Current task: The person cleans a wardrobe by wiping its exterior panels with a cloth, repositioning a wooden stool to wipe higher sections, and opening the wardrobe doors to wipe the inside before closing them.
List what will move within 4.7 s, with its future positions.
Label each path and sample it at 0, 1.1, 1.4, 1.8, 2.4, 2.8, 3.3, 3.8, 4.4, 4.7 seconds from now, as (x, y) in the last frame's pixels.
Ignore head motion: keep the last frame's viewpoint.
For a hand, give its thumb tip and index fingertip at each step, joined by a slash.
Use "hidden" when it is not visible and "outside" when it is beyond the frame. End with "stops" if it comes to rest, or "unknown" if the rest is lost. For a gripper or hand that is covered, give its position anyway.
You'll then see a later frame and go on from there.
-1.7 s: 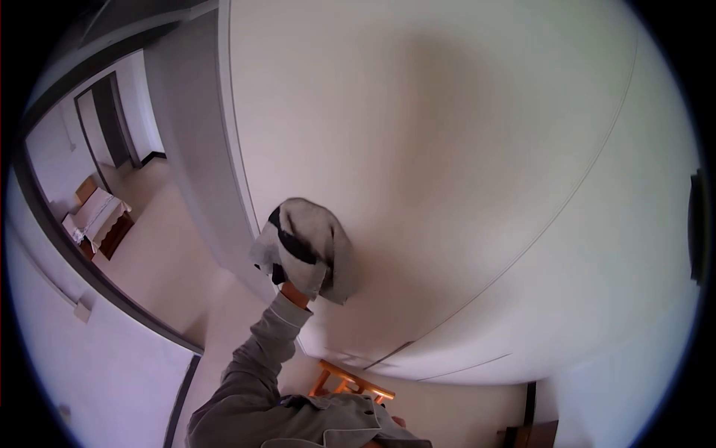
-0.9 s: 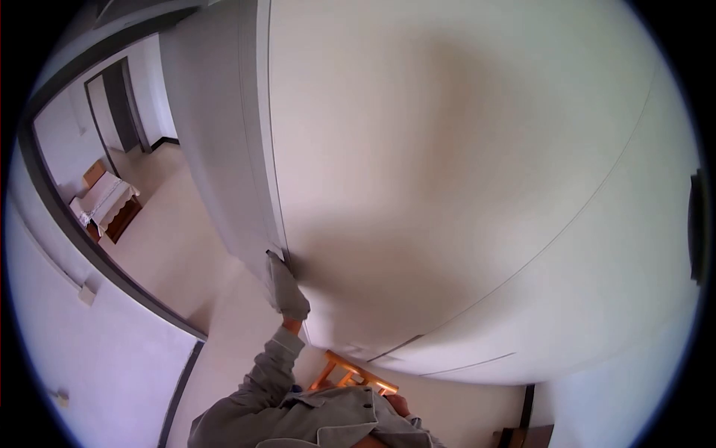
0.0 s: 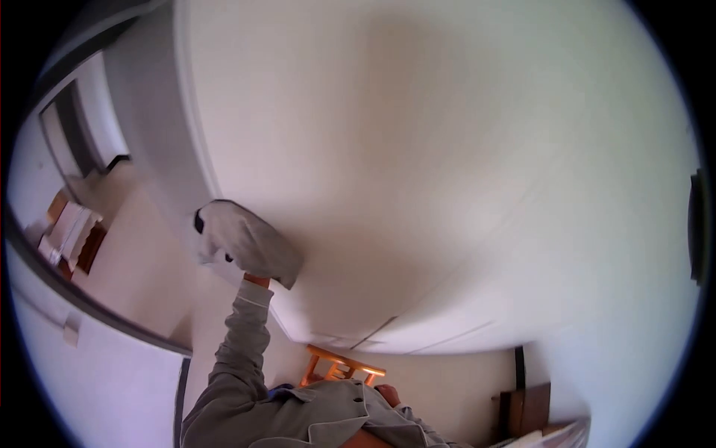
gray cloth with black stripes: (246, 240) (297, 280) (279, 290) (368, 320) (349, 320) (323, 325) (420, 320) (473, 266) (459, 317) (412, 314)
left hand: (282, 239)/(275, 221) (303, 298)/(305, 288) (311, 286)/(307, 276) (375, 321)/(379, 312) (354, 323)/(360, 317) (336, 336)/(343, 328) (377, 333)/(386, 328) (354, 238)/(350, 213) (359, 244)/(355, 217) (361, 243)/(357, 215)
right hand: (372, 393)/(372, 394) (378, 397)/(377, 397) (378, 390)/(377, 387) (379, 403)/(378, 403) (380, 401)/(378, 401) (379, 366)/(372, 365) (412, 316)/(417, 304) (444, 272)/(457, 260) (458, 309)/(467, 311) (429, 306)/(428, 310)

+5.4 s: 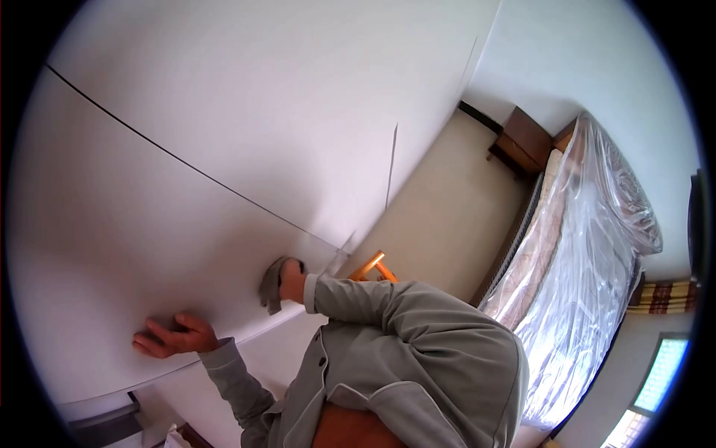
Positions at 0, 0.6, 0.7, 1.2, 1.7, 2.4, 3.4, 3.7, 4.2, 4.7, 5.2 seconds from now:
gray cloth with black stripes: (274, 283) (288, 252) (299, 256) (243, 333) (345, 206) hidden (447, 321) (433, 310) (442, 333) (430, 316) (412, 352)
left hand: (174, 315)/(145, 321) (175, 316)/(147, 319) (176, 316)/(147, 321) (176, 319)/(149, 321) (175, 316)/(150, 316) (176, 316)/(153, 316) (183, 299)/(151, 300) (182, 297)/(153, 298) (179, 295)/(145, 301) (223, 307)/(200, 308) (231, 312)/(223, 312)
right hand: (281, 261)/(279, 257) (275, 248)/(274, 237) (285, 241)/(286, 239) (241, 316)/(232, 310) (350, 206)/(345, 199) (428, 324)/(429, 324) (442, 332)/(445, 329) (441, 326)/(442, 322) (444, 343)/(446, 341) (431, 328)/(432, 325) (411, 355)/(413, 353)

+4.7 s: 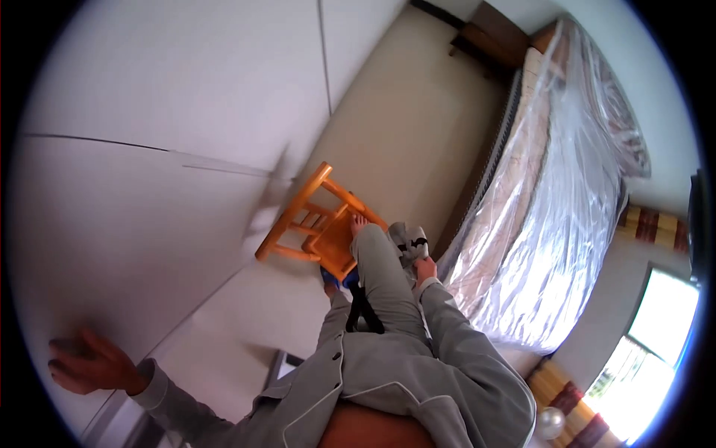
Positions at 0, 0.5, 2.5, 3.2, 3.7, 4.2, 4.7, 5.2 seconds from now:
gray cloth with black stripes: (409, 243) (393, 289) hidden hidden (398, 317) (401, 306) (427, 277) (432, 267)
orange wooden stool with backrest: (324, 230) (324, 230) (324, 230) (324, 230) (324, 230) (338, 233) (402, 231) (450, 188)
left hand: (80, 324)/(52, 339) (115, 316)/(98, 325) unknown
right hand: (414, 259)/(413, 254) (393, 293)/(394, 290) unknown

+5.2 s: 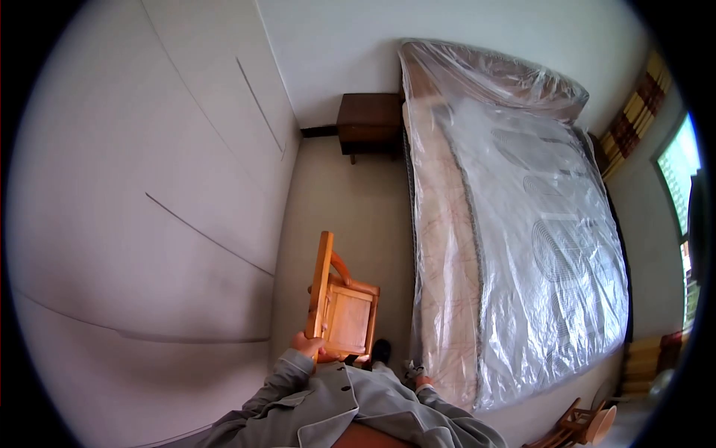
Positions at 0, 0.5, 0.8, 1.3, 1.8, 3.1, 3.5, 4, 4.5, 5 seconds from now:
gray cloth with black stripes: (413, 370) (399, 323) (408, 308) (428, 258) (410, 259) (416, 253) (401, 225) (318, 164) (314, 168) (303, 170)
orange wooden stool with backrest: (338, 305) (342, 231) (350, 200) (336, 187) (313, 195) (301, 199) (288, 195) stops
left hand: (322, 340)/(322, 338) (329, 246)/(327, 249) (336, 206)/(334, 209) (315, 197)/(312, 198) (277, 202)/(268, 204) (261, 222)/(254, 224) (317, 230)/(312, 230) (322, 174)/(316, 171) (302, 170)/(297, 172) (297, 174)/(300, 161)
right hand: (412, 377)/(414, 378) (396, 328)/(400, 330) (402, 309)/(405, 311) (425, 268)/(426, 270) (415, 267)/(419, 271) (416, 260)/(421, 263) (403, 225)/(402, 227) (334, 184)/(322, 173) (318, 173)/(314, 169) (295, 167)/(293, 166)

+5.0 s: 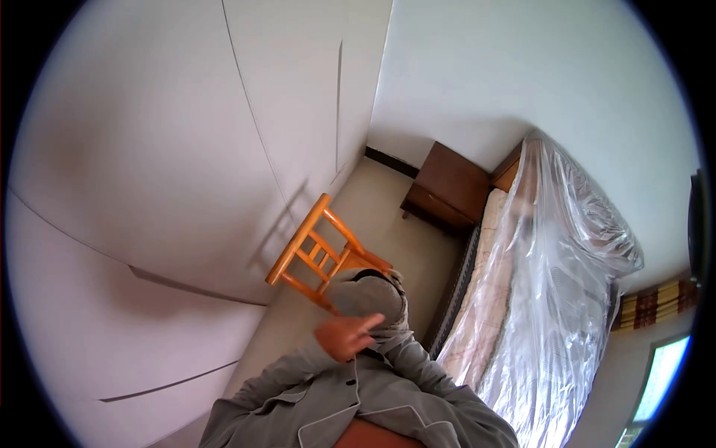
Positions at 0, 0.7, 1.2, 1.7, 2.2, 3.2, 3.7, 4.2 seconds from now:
gray cloth with black stripes: (369, 300) (376, 269) (348, 122) (297, 34) outside hidden hidden hidden
left hand: (367, 339)/(377, 321) (169, 219)/(150, 203) (168, 239)/(146, 229) (207, 235)/(174, 215) (268, 282)/(268, 276) unknown
right hand: (361, 292)/(356, 280) (372, 257)/(365, 247) (355, 119)/(348, 120) (272, 32)/(266, 42) outside unknown

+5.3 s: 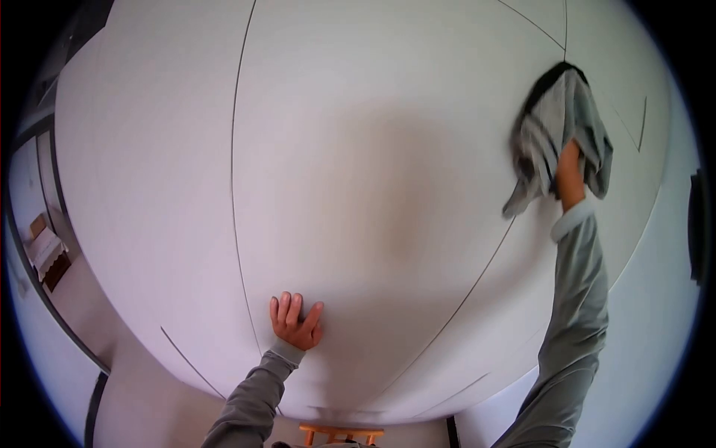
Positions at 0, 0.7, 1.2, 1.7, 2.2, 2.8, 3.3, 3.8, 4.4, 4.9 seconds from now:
gray cloth with black stripes: (554, 132) (311, 108) (291, 236) (474, 164) (371, 264) (285, 233) (346, 158) (354, 160) stops
left hand: (314, 320)/(318, 306) (314, 319)/(319, 305) (315, 322)/(318, 309) (316, 319)/(319, 304) (314, 319)/(319, 305) (317, 324)/(324, 310) outside outside unknown
right hand: (549, 138)/(558, 119) (284, 91)/(305, 92) (289, 269)/(287, 262) (492, 193)/(496, 193) (367, 300)/(367, 296) (287, 254)/(292, 250) (330, 166)/(326, 125) (328, 160)/(323, 138) (330, 157)/(328, 106) (331, 162)/(333, 109)

